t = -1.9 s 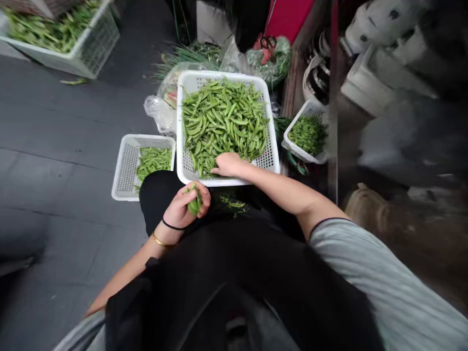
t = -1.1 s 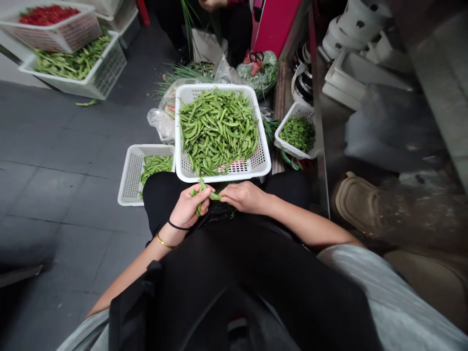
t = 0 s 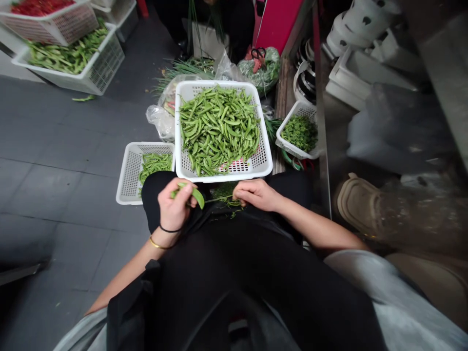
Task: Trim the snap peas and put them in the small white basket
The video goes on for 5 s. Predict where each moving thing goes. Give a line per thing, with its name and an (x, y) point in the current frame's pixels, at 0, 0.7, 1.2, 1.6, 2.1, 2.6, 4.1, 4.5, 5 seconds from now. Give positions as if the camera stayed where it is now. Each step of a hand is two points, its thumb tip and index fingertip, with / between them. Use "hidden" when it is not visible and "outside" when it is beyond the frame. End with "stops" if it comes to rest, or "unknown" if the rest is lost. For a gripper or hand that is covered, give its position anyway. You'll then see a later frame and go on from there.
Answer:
bunch of green snap peas: (187, 193) (178, 188) (198, 184) (208, 195) (209, 206) (175, 188) (207, 207) (174, 190) (177, 194)
left hand: (193, 187)/(195, 189) (190, 177)/(190, 182) (211, 175)/(205, 178) (224, 192)/(223, 190) (223, 205)/(222, 204) (178, 177)/(181, 177) (223, 210)/(222, 208) (178, 181)/(182, 178) (189, 186)/(189, 189)
right hand: (235, 196)/(234, 202) (216, 164)/(218, 166) (218, 192)/(217, 185) (229, 204)/(228, 208) (226, 201)/(229, 202) (245, 198)/(242, 188) (225, 204)/(229, 206) (239, 207)/(245, 204) (198, 162)/(204, 161)

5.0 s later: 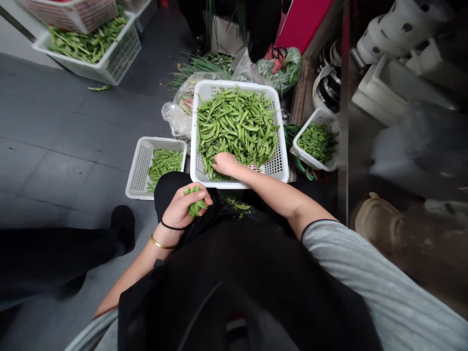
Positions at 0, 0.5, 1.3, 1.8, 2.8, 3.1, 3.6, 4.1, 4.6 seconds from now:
bunch of green snap peas: (195, 202) (219, 199) (223, 218) (210, 204) (194, 201) (216, 209) (222, 215) (208, 200) (224, 214)
green snap pea pod: hidden hidden (256, 197) (271, 192) (263, 203) (259, 199) (235, 220) (228, 200) (239, 214)
left hand: (207, 194)/(206, 196) (230, 190)/(228, 192) (233, 214)/(234, 218) (222, 194)/(220, 195) (204, 187)/(199, 191) (234, 206)/(233, 196) (242, 210)/(238, 212) (222, 190)/(215, 190) (234, 224)/(234, 220)
right hand: (212, 165)/(218, 164) (240, 196)/(242, 200) (241, 200)/(238, 198) (258, 190)/(257, 194) (248, 208)/(247, 203) (253, 173)/(236, 166) (241, 198)/(245, 200) (247, 209)/(246, 197) (240, 211)/(241, 213)

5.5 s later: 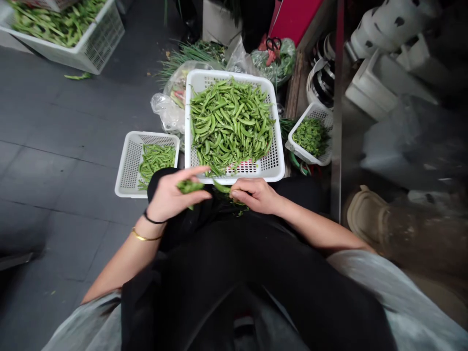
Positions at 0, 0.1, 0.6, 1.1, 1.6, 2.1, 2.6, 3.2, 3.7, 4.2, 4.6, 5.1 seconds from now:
bunch of green snap peas: (189, 187) (209, 190) (121, 159) hidden hidden hidden hidden hidden hidden hidden hidden hidden
bunch of green snap peas: hidden hidden hidden hidden (225, 200) (232, 211) (223, 222) (236, 217) (208, 199) (203, 198) (224, 190) (234, 204)
left hand: (207, 194)/(205, 175) (224, 203)/(221, 194) (126, 153)/(122, 150) (199, 181)/(199, 177) (229, 192)/(227, 191) (238, 204)/(235, 204) (235, 215)/(237, 222) (243, 207)/(242, 213) (208, 195)/(212, 196) (216, 186)/(221, 190) (240, 191)/(237, 185) (247, 213)/(245, 203)
right hand: (234, 193)/(236, 200) (226, 191)/(227, 197) (252, 197)/(254, 195) (224, 158)/(228, 158) (231, 210)/(235, 212) (237, 224)/(238, 225) (243, 212)/(242, 211) (245, 201)/(247, 209) (239, 178)/(241, 170) (227, 147)/(230, 147) (237, 197)/(240, 200) (233, 201)/(226, 192)

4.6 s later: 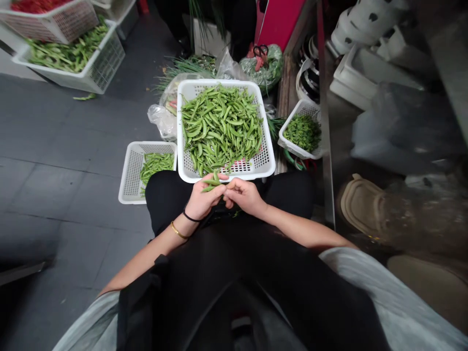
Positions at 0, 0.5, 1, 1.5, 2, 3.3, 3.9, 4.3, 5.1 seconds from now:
bunch of green snap peas: (211, 185) (225, 199) (218, 194) (219, 197) (203, 189) (203, 191) (206, 196) (209, 193) (196, 192)
left hand: (226, 184)/(224, 180) (237, 207)/(235, 198) (233, 201)/(223, 202) (225, 190)/(214, 197) (211, 186)/(206, 189) (220, 197)/(217, 198) (224, 201)/(219, 202) (221, 192)/(218, 198) (209, 192)/(210, 191)
right hand: (224, 192)/(228, 195) (222, 196)/(217, 189) (228, 191)/(228, 186) (224, 187)/(226, 192) (224, 201)/(224, 201) (231, 199)/(217, 176) (226, 213)/(217, 197) (223, 208)/(228, 212) (232, 199)/(230, 193)

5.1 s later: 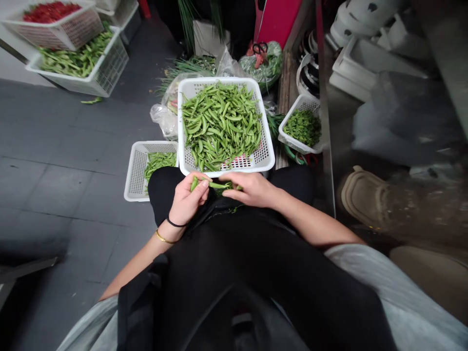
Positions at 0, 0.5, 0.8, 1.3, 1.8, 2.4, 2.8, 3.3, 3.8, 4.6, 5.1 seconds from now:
bunch of green snap peas: (195, 183) (194, 188) (192, 189) (208, 192) (193, 182) (187, 182) (188, 181) (199, 175) (204, 189) (205, 189) (180, 181)
left hand: (207, 183)/(208, 182) (204, 183)/(203, 193) (192, 177)/(196, 189) (221, 190)/(219, 198) (209, 179)/(208, 183) (195, 175)/(195, 183) (198, 180)/(198, 179) (213, 174)/(211, 175) (216, 185)/(217, 187) (221, 193)/(218, 191) (185, 173)/(184, 176)
right hand: (230, 190)/(228, 185) (228, 189)/(227, 193) (230, 175)/(217, 168) (225, 185)/(228, 191) (237, 184)/(237, 181) (232, 187)/(232, 191) (224, 163)/(227, 159) (218, 185)/(221, 187) (237, 172)/(242, 184) (219, 190)/(224, 196) (229, 196)/(232, 201)

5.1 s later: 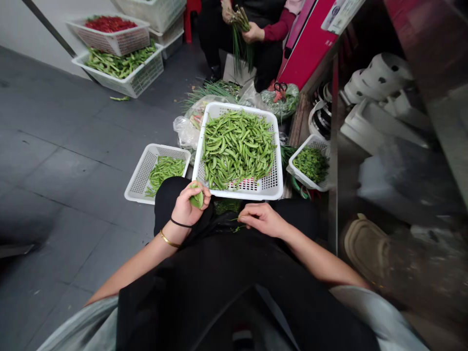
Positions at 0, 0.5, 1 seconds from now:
bunch of green snap peas: (197, 197) (219, 215) (207, 206)
left hand: (203, 190)/(200, 192) (226, 221)/(234, 215) (222, 202)/(224, 202)
right hand: (240, 221)/(241, 226) (219, 182)/(227, 172) (229, 170)/(232, 177)

